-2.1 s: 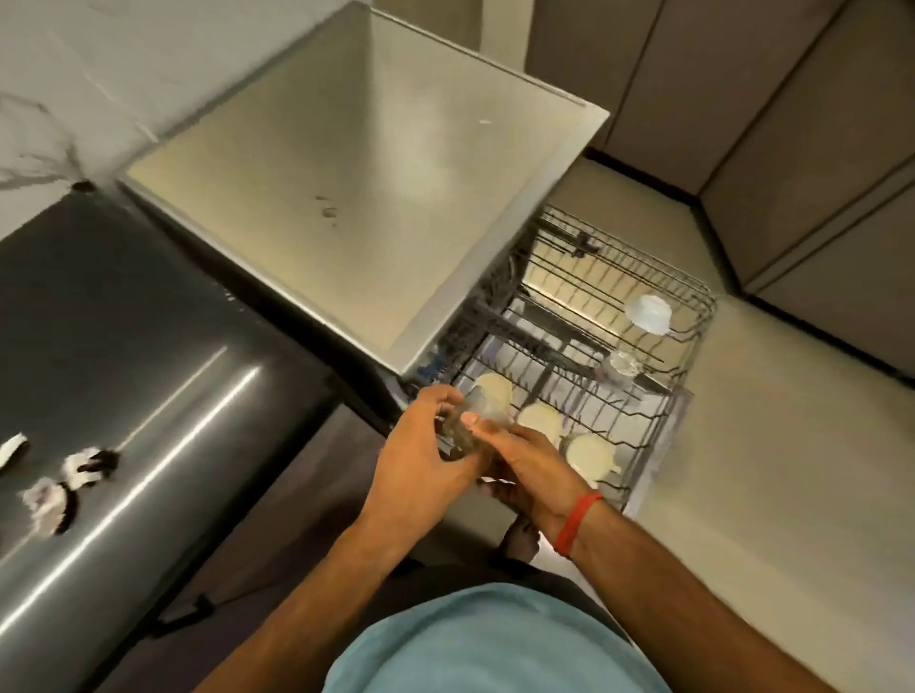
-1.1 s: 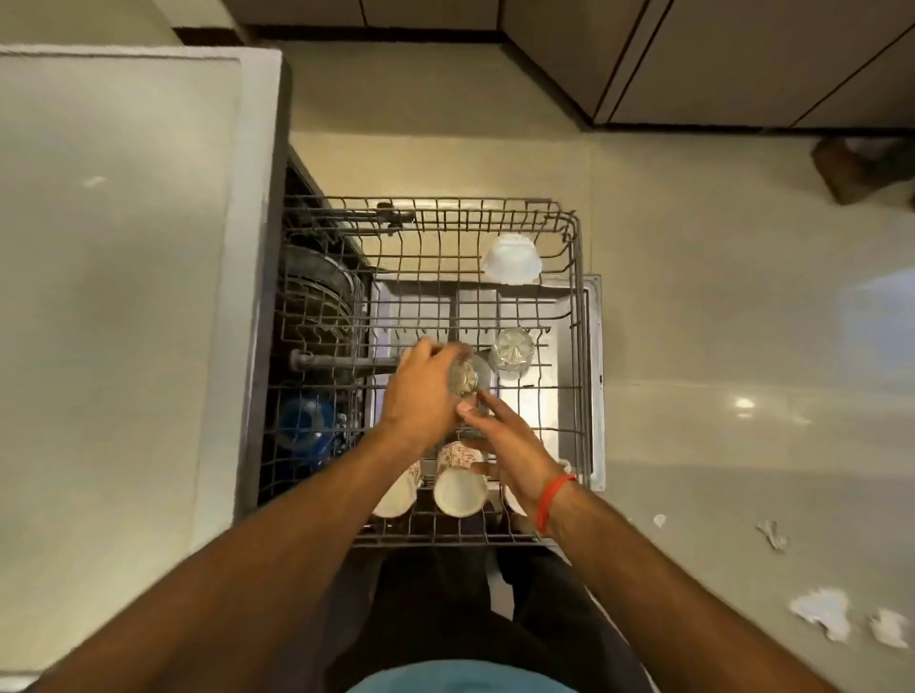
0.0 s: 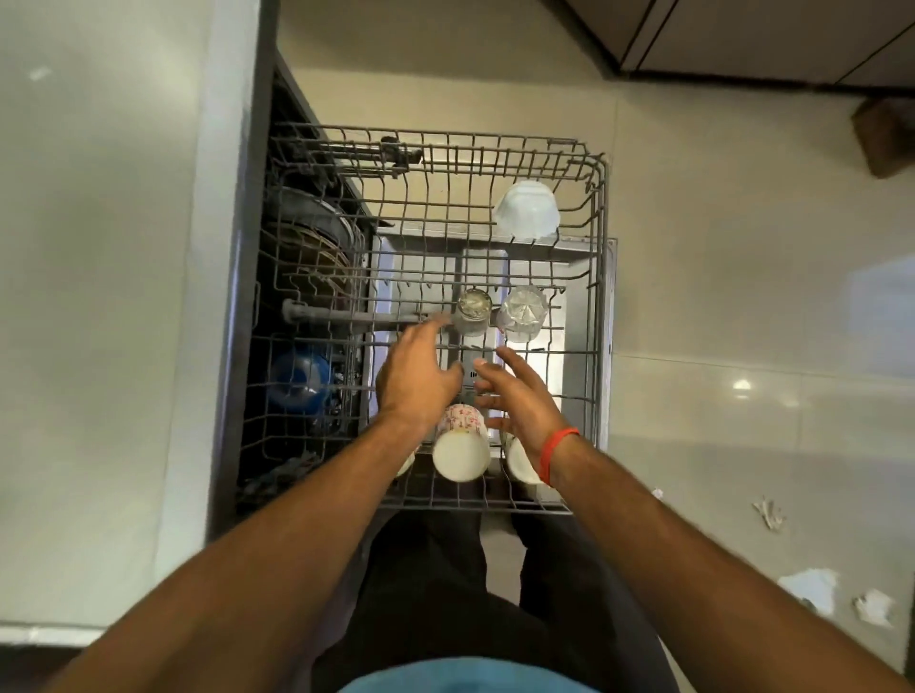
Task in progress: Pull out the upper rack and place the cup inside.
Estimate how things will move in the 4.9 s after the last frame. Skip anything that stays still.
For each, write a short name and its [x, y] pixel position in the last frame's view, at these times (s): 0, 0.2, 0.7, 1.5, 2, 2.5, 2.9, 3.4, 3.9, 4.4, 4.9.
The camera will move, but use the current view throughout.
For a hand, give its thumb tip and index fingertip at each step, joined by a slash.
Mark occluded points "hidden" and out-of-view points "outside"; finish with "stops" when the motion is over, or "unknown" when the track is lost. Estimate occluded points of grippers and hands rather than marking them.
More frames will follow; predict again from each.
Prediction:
small white teacup: hidden hidden hidden outside outside outside outside outside outside [339, 568] [402, 381]
left hand: [460, 364]/[446, 313] [483, 412]/[459, 363] [416, 664]/[355, 583] outside outside outside outside outside outside [388, 606]/[324, 531] [425, 417]/[381, 339]
right hand: [476, 364]/[493, 345] [501, 401]/[521, 365] [463, 630]/[484, 495] outside outside outside outside outside outside [321, 593]/[331, 530] [432, 374]/[385, 418]

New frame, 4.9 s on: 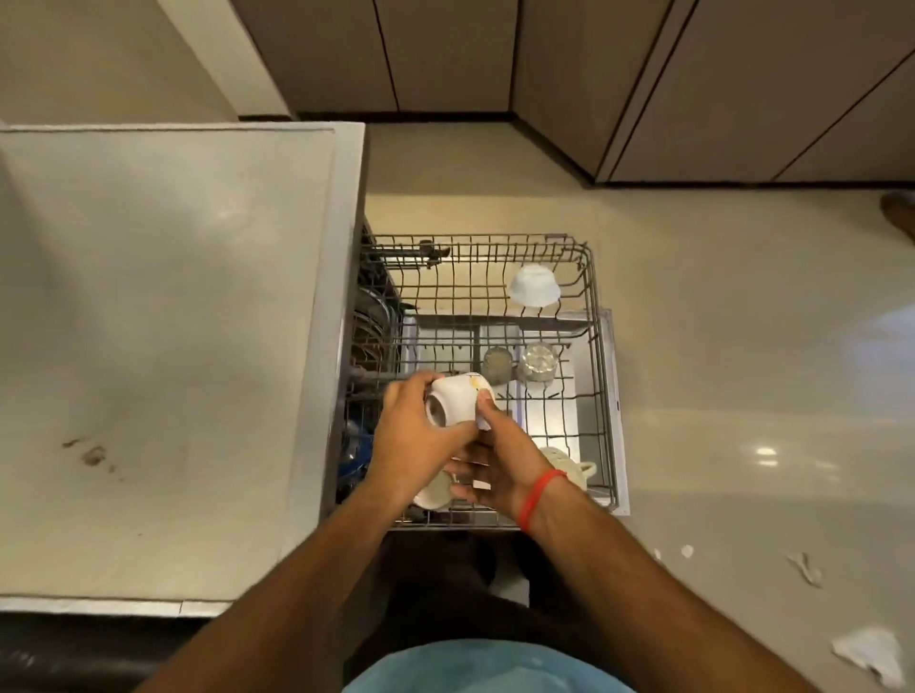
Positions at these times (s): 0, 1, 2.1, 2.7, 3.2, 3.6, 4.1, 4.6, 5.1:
small white teacup: [457, 400] [463, 367] [453, 366] stops
left hand: [476, 424]/[440, 372] [462, 384]/[465, 343] [418, 456]/[381, 414] outside outside outside outside outside outside
right hand: [480, 391]/[446, 429] [458, 385]/[449, 375] [502, 378]/[492, 369] outside/[144, 625] outside outside outside outside outside

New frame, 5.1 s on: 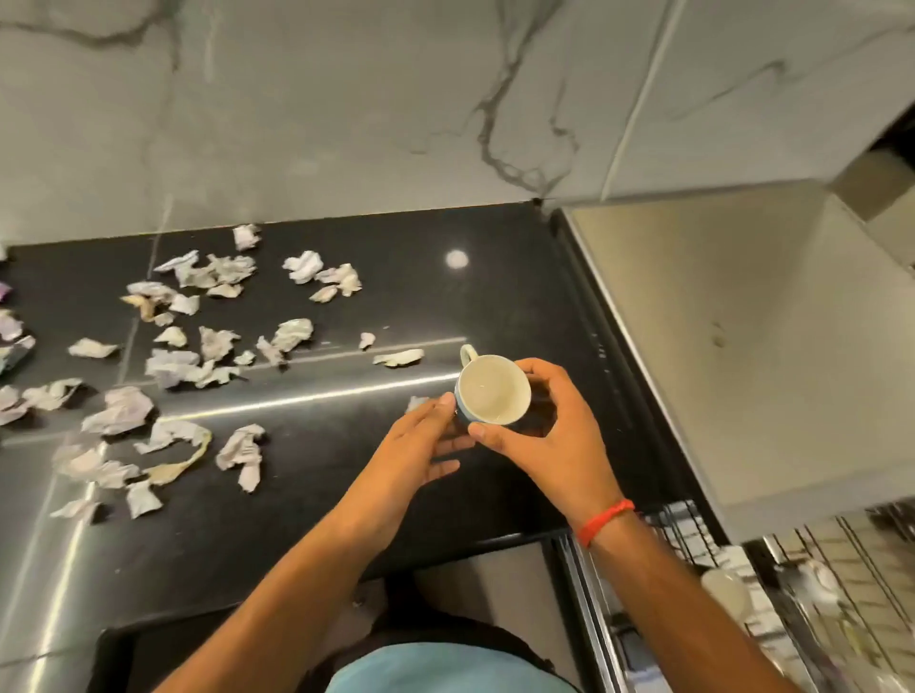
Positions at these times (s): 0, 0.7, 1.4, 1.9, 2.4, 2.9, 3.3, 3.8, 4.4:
small blue teacup: [490, 391] [798, 575] [914, 670] outside [870, 682] [849, 682] outside outside [841, 594]
left hand: [450, 392]/[474, 394] [787, 536]/[796, 563] outside outside/[893, 689] [891, 662]/outside [866, 663]/[848, 692] [858, 676]/outside [859, 681]/outside [850, 595]/[817, 597]
right hand: [471, 431]/[508, 369] [838, 645]/[890, 589] outside outside outside [854, 686]/[874, 673] outside outside [851, 614]/[863, 603]

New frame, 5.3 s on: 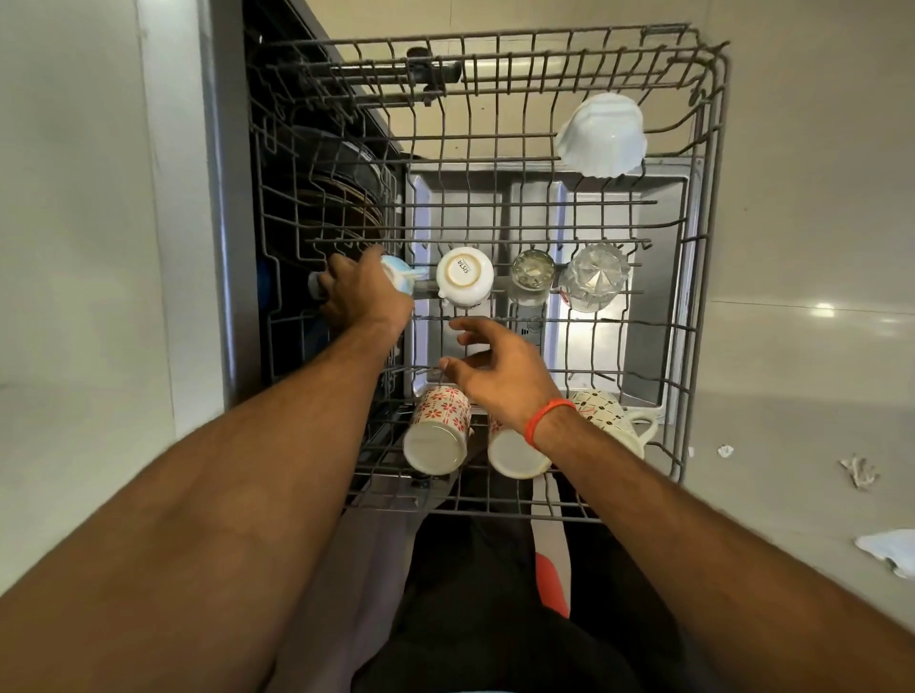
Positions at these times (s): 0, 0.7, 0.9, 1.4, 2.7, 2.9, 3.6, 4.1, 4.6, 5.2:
left hand: [406, 300]/[379, 248] [443, 407]/[372, 352] [478, 479]/[395, 420] outside outside outside outside outside outside outside
right hand: [440, 359]/[449, 320] [534, 408]/[551, 326] [588, 477]/[604, 375] outside outside outside outside outside outside unknown

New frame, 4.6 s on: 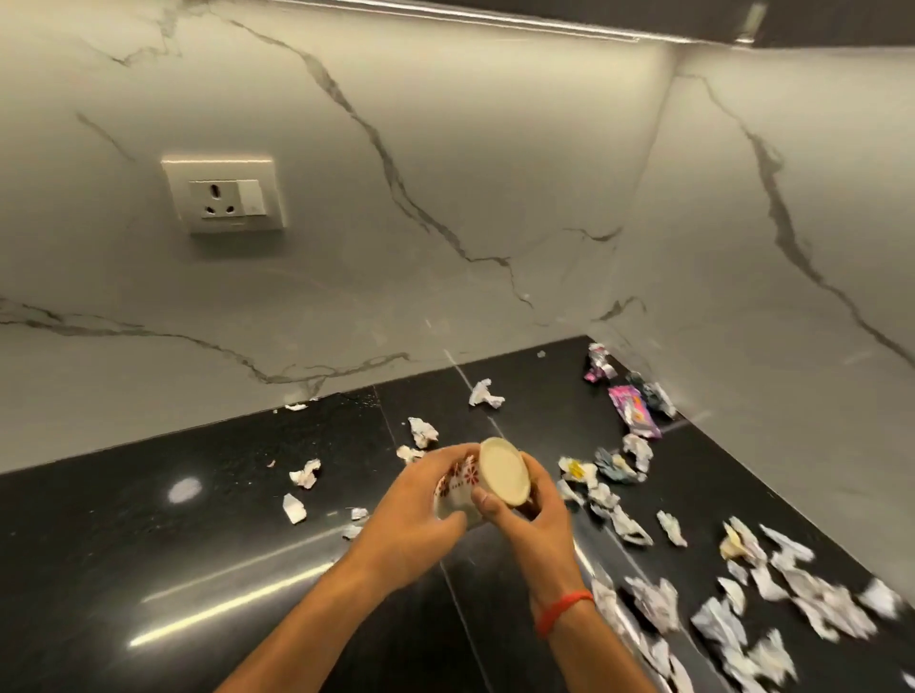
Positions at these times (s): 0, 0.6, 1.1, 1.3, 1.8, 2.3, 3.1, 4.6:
cream mug with red flowers: [483, 480] outside hidden hidden hidden hidden hidden hidden
left hand: [468, 516]/[481, 445] outside unknown
right hand: [471, 500]/[506, 455] outside unknown

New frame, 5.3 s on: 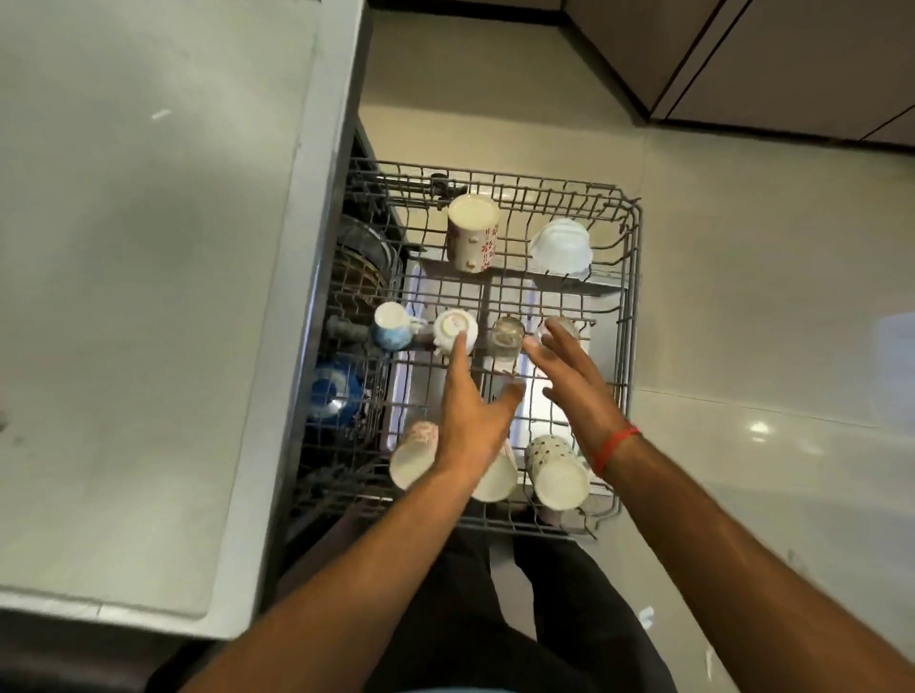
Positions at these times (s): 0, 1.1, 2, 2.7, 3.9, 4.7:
cream mug with red flowers: [472, 233] [472, 233] [472, 233] [472, 233] [472, 235] [390, 332]
left hand: [522, 379]/[463, 329] [687, 540]/[580, 480] [797, 445]/[669, 452] [738, 430]/[637, 451] [539, 243]/[486, 264] [463, 334]/[411, 357]
right hand: [528, 340]/[546, 313] [783, 533]/[714, 428] [863, 367]/[742, 334] [778, 332]/[687, 322] [507, 238]/[439, 211] [423, 357]/[356, 333]

